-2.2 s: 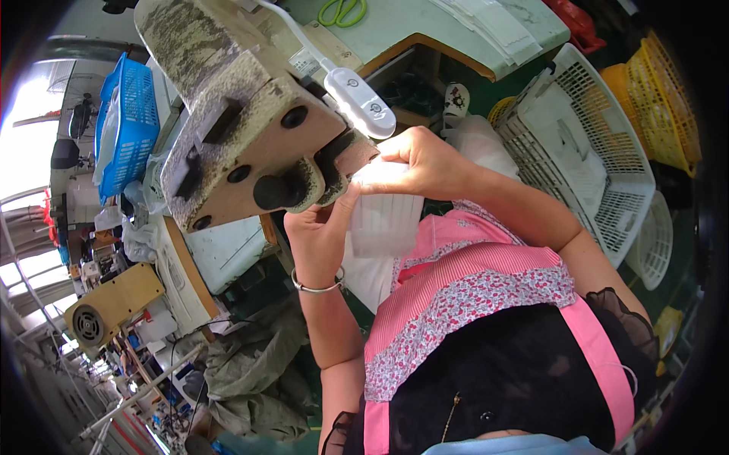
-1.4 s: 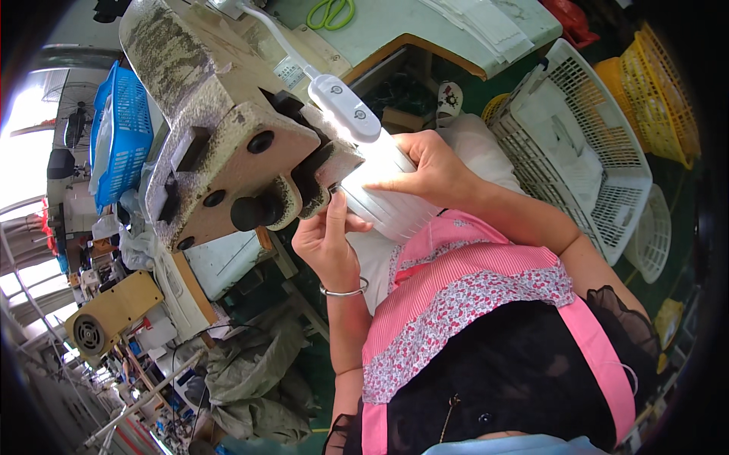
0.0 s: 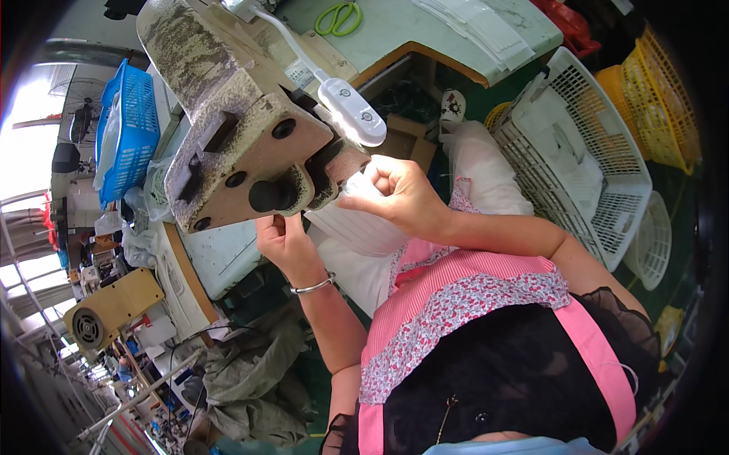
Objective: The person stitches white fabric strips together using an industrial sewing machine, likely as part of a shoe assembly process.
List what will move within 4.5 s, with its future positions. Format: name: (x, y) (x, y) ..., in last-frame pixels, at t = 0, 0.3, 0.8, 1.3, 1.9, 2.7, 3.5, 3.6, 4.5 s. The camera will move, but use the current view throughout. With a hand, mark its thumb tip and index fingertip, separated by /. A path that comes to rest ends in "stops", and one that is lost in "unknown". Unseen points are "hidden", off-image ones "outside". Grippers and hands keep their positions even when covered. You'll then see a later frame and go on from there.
white ribbed fabric sheet: (355, 221) (348, 220) (347, 221) (366, 220) (407, 170) (412, 152) (380, 184) (380, 182) (390, 179)
left hand: (287, 198)/(287, 192) (283, 196)/(283, 187) (281, 199)/(281, 192) (287, 206)/(287, 207) (350, 194)/(354, 193) (322, 197)/(322, 191) (286, 205)/(287, 208) (283, 204)/(285, 203) (350, 199)/(339, 189)
right hand: (348, 201)/(371, 196) (349, 202)/(363, 203) (349, 201)/(362, 202) (357, 197)/(374, 192) (460, 147)/(458, 130) (452, 122)/(438, 105) (424, 165)/(414, 149) (424, 163)/(414, 147) (420, 154)/(411, 142)

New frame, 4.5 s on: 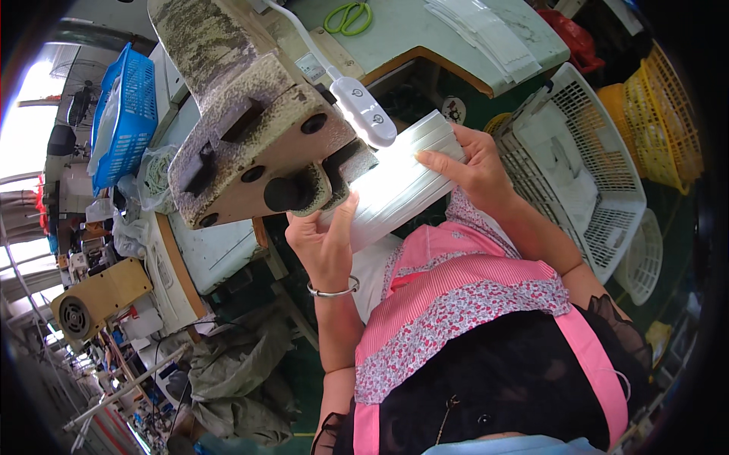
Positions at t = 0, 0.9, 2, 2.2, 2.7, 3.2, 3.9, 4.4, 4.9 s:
white ribbed fabric sheet: (393, 182) (357, 214) (351, 285) (360, 291) (378, 283) (383, 279) (421, 214) (430, 173) (427, 173)
left hand: (351, 200)/(340, 189) (318, 223)/(313, 235) (318, 290)/(317, 297) (332, 295)/(331, 300) (351, 289)/(351, 292) (355, 284)/(355, 286) (373, 258)/(366, 235) (370, 199)/(373, 194) (361, 195)/(363, 194)
right hand: (425, 159)/(417, 146) (387, 185)/(379, 180) (368, 277)/(371, 270) (379, 288)/(380, 280) (396, 280)/(392, 270) (402, 276)/(400, 266) (466, 191)/(452, 171) (480, 151)/(474, 133) (473, 159)/(471, 142)

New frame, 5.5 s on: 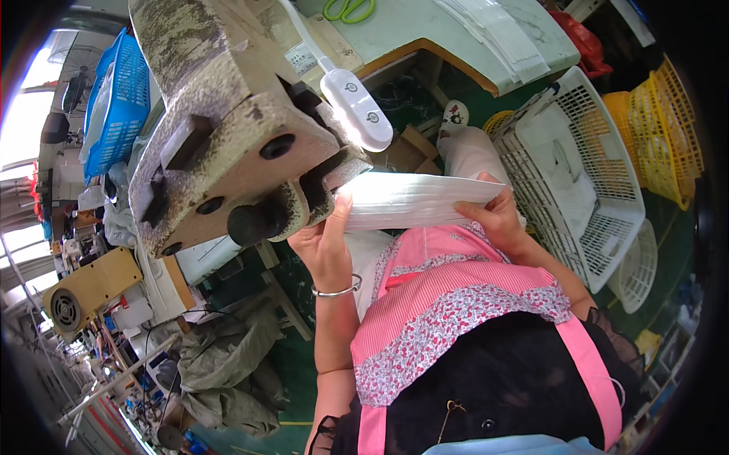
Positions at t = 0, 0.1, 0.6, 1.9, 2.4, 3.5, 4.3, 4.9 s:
white ribbed fabric sheet: (412, 200) (412, 202) (420, 163) (348, 205) (298, 234) (419, 185) (409, 167) (406, 176)
bunch of narrow white strips: hidden hidden hidden hidden (255, 220) (327, 222) (305, 235) hidden
left hand: (342, 196)/(346, 201) (341, 197)/(345, 201) (341, 195)/(349, 202) (255, 210)/(269, 212) (228, 234)/(238, 230) (347, 193)/(353, 204) (323, 205)/(330, 202) (305, 197)/(308, 198)
right hand: (459, 207)/(465, 201) (459, 208)/(466, 202) (469, 144)/(457, 125) (388, 196)/(380, 184) (320, 225)/(313, 219) (482, 165)/(471, 157) (460, 133)/(449, 125) (457, 162)/(444, 148)

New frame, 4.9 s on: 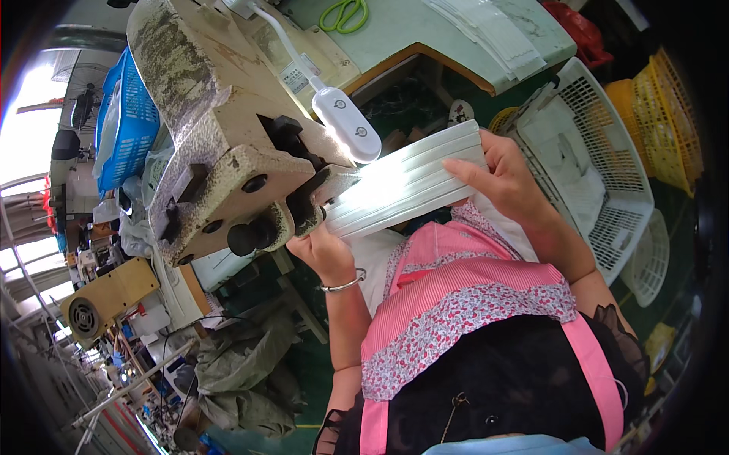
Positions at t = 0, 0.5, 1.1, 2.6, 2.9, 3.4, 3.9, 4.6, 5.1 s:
white ribbed fabric sheet: (404, 182) (354, 207) (328, 251) (416, 190) (431, 181) (421, 181) (419, 177) (402, 183) (346, 213)
bunch of narrow white strips: hidden hidden (268, 276) (326, 246) (339, 233) (324, 232) (318, 238) (277, 245) (255, 248)
left hand: (311, 205)/(314, 205) (274, 222)/(278, 221) (246, 274)/(254, 269) (359, 231)/(363, 232) (363, 204)/(370, 207) (349, 201)/(356, 209) (338, 203)/(347, 208) (308, 206)/(314, 210) (263, 227)/(270, 225)
right hand: (451, 166)/(439, 152) (387, 197)/(379, 195) (348, 232)/(337, 229) (473, 160)/(461, 154) (493, 156)/(483, 150) (485, 160)/(473, 152) (468, 160)/(467, 142) (445, 167)/(434, 152) (369, 208)/(364, 198)

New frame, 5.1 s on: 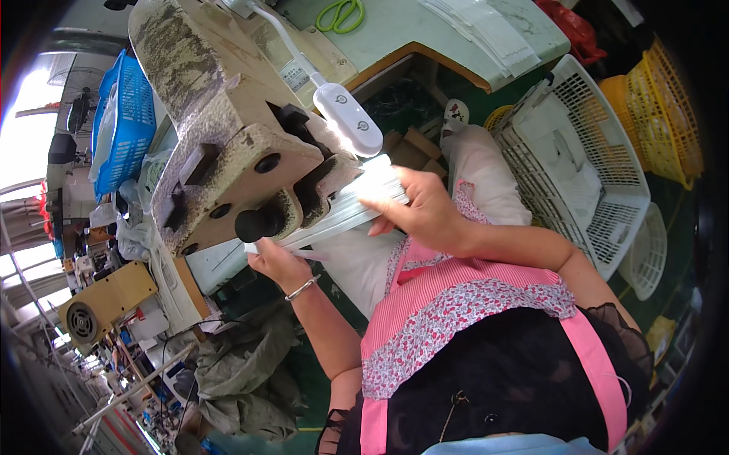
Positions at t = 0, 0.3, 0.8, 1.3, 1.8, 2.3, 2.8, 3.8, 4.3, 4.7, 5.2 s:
white ribbed fabric sheet: (345, 209) (304, 236) (409, 197) (440, 158) (425, 159) (425, 161) (423, 165) (391, 179) (342, 208) (298, 238) (430, 191)
bunch of narrow white strips: (253, 248) (254, 260) (319, 251) (350, 219) (331, 229) (327, 231) (322, 232) (287, 236) (255, 253) (247, 276) (334, 236)
left hand: (261, 226)/(268, 225) (253, 244)/(260, 240) (321, 235)/(330, 229) (378, 192)/(384, 195) (357, 197)/(363, 206) (351, 199)/(360, 204) (348, 197)/(359, 214) (305, 206)/(298, 202) (261, 224)/(266, 222) (235, 266)/(248, 265) (341, 230)/(350, 219)
right hand: (369, 202)/(363, 193) (330, 221)/(327, 221) (458, 183)/(442, 176) (451, 163)/(442, 151) (430, 165)/(421, 157) (429, 169)/(420, 160) (427, 174)/(418, 165) (390, 193)/(381, 184) (341, 212)/(332, 212) (309, 228)/(302, 228) (472, 160)/(452, 167)

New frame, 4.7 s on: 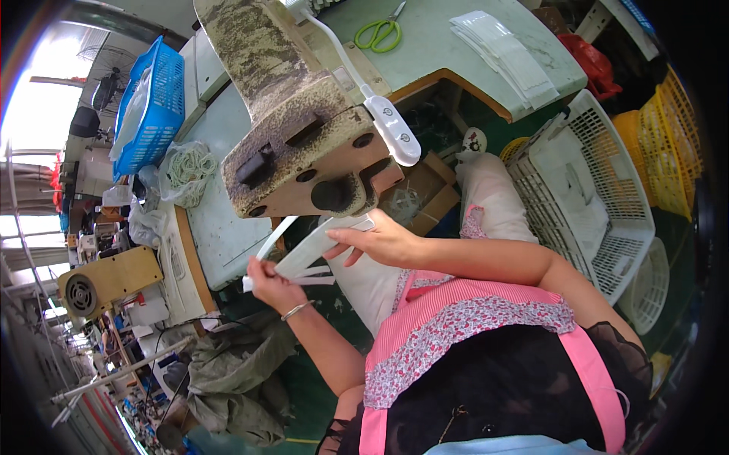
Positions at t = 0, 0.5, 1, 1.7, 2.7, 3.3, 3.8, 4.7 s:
white ribbed fabric sheet: (319, 242) (449, 209) (443, 170) (429, 174) (392, 199) (353, 246) (446, 190) (444, 173)
bunch of narrow white strips: (262, 275) (355, 243) (351, 236) (325, 245) (276, 240) (281, 274) (351, 236) (345, 240)
left hand: (251, 264)/(263, 264) (363, 238)/(372, 229) (383, 202)/(386, 212) (352, 213)/(353, 213) (290, 215)/(291, 216) (257, 262)/(268, 269) (381, 215)/(386, 215) (372, 209)/(375, 206)
right hand: (334, 232)/(325, 233) (490, 184)/(471, 189) (452, 177)/(439, 176) (423, 187)/(411, 183) (378, 214)/(367, 211) (367, 248)/(355, 247) (483, 188)/(462, 190) (443, 178)/(431, 179)

